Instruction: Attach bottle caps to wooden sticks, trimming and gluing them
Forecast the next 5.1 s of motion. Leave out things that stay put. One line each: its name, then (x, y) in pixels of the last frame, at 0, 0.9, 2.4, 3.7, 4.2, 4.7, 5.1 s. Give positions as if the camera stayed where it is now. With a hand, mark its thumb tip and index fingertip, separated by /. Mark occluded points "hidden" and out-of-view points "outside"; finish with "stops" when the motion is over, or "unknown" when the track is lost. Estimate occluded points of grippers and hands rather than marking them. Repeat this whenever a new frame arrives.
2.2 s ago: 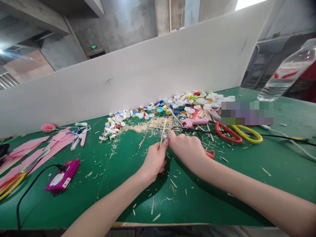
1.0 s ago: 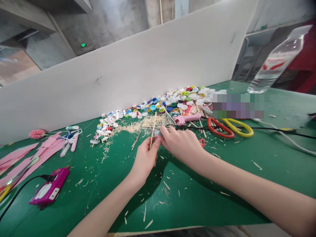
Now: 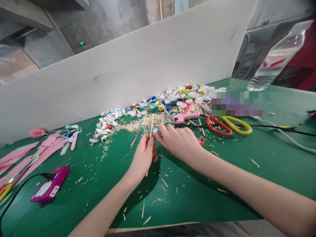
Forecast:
thin wooden stick: (150, 142) (149, 139) (151, 140) (151, 138) (149, 144) (153, 135) (149, 138)
left hand: (155, 135)/(157, 141) (160, 137)/(152, 148) (166, 141)/(157, 144) (154, 143)/(153, 145) (153, 143)/(151, 141) (154, 136)/(158, 144) (161, 137)/(155, 143)

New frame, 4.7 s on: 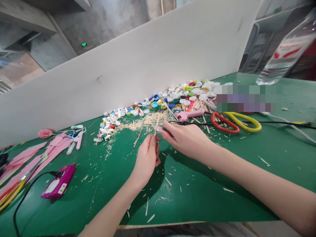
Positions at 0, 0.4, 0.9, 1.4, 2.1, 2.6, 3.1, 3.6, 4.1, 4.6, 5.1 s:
thin wooden stick: (156, 134) (151, 137) (151, 140) (151, 141) (240, 110) (262, 118) (291, 129) stops
thin wooden stick: hidden hidden hidden hidden hidden (212, 117) (209, 136) (153, 128) (159, 141) (163, 141) (151, 151)
red-handled utility knife: (178, 132) (177, 134) (179, 139) (200, 126) (267, 90) (261, 92) (248, 101) (186, 132) (169, 143) (180, 126) (173, 134)
left hand: (157, 135)/(160, 143) (164, 136)/(158, 142) (161, 135)/(154, 145) (157, 135)/(155, 141) (229, 102)/(230, 107) (218, 134)/(215, 138) (206, 159)/(210, 165) (137, 141)/(135, 156) (168, 149)/(166, 147) (167, 141)/(169, 147) (159, 134)/(158, 143)
right hand: (161, 133)/(168, 132) (160, 134)/(166, 134) (160, 134)/(166, 134) (184, 116)/(191, 119) (255, 71)/(256, 89) (252, 77)/(251, 94) (234, 88)/(232, 102) (173, 130)/(184, 139) (153, 134)/(160, 146) (164, 116)/(169, 125) (159, 132)/(164, 130)

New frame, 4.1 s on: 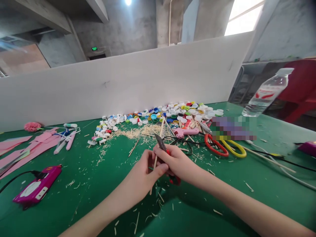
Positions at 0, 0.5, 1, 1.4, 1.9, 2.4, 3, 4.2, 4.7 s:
thin wooden stick: (157, 153) (161, 154) (149, 162) (150, 153) (147, 173) (147, 172) (146, 178) (150, 185) (149, 186)
red-handled utility knife: (167, 157) (179, 142) (171, 148) (175, 148) (181, 155) (183, 153) (174, 155) (180, 157) (179, 158)
left hand: (166, 163)/(162, 160) (165, 154)/(166, 160) (158, 146)/(156, 155) (165, 150)/(160, 155) (163, 148)/(154, 160) (155, 144)/(154, 159) (158, 145)/(155, 157) (166, 179)/(155, 198) unknown
right hand: (153, 145)/(158, 158) (165, 131)/(168, 139) (158, 145)/(163, 143) (159, 145)/(167, 146) (159, 143)/(169, 148) (162, 144)/(170, 147) (156, 150)/(162, 153) (164, 148)/(170, 150) (163, 151)/(166, 149)

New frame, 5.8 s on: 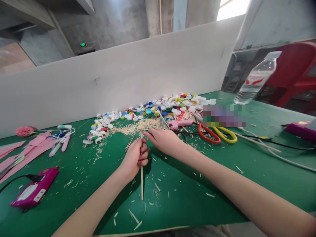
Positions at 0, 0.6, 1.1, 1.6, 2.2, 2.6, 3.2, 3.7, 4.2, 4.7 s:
thin wooden stick: (142, 166) (140, 171) (137, 174) (141, 170) (139, 174) (138, 175) (139, 168) (139, 171) (137, 175) (138, 169)
red-handled utility knife: (160, 138) (161, 143) (165, 147) (169, 141) (163, 145) (166, 149) (170, 140) (163, 143) (165, 148) (165, 141)
left hand: (144, 138)/(145, 144) (152, 140)/(147, 147) (150, 139)/(145, 150) (150, 140)/(143, 149) (152, 140)/(147, 149) (151, 140)/(145, 152) (147, 137)/(141, 148) (152, 140)/(147, 147) (149, 139)/(145, 151) (146, 136)/(142, 147)
right hand: (144, 134)/(150, 138) (147, 142)/(151, 142) (150, 144)/(154, 144) (151, 138)/(157, 137) (146, 142)/(153, 142) (150, 144)/(155, 146) (151, 135)/(159, 136) (147, 141)/(150, 142) (150, 142)/(154, 144) (150, 139)/(152, 137)

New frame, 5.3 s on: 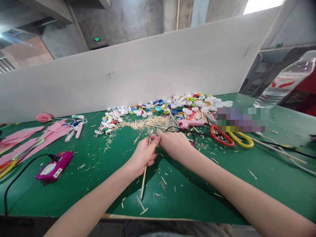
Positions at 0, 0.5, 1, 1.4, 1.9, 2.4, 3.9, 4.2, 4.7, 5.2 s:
thin wooden stick: (146, 167) (147, 163) (146, 164) (142, 164) (144, 163) (148, 161) (145, 163) (146, 164) (149, 159) (153, 159)
red-handled utility knife: (172, 142) (177, 137) (171, 142) (171, 143) (182, 135) (172, 140) (176, 146) (179, 149) (180, 140) (174, 139)
right hand: (157, 138)/(160, 137) (162, 133)/(160, 131) (154, 139)/(158, 138) (158, 140)/(160, 139) (168, 128)/(168, 126) (158, 138)/(160, 139) (161, 139)/(163, 141) (162, 138)/(164, 141) (159, 132)/(166, 134) (157, 136)/(163, 139)

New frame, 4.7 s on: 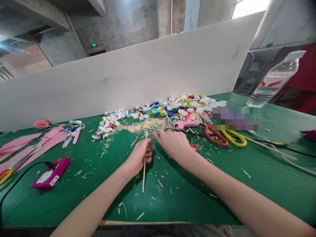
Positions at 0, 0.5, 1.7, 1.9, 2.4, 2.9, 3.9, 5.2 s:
thin wooden stick: (145, 162) (148, 162) (144, 163) (144, 163) (141, 167) (145, 163) stops
red-handled utility knife: (175, 142) (169, 141) (168, 143) (168, 142) (169, 144) (177, 142) (171, 143) (170, 143)
right hand: (154, 135)/(162, 137) (153, 139)/(159, 141) (153, 140)/(157, 140) (151, 139)/(157, 140) (157, 139)/(159, 140) (157, 134)/(165, 136) (154, 139)/(158, 140) (155, 137)/(159, 139)

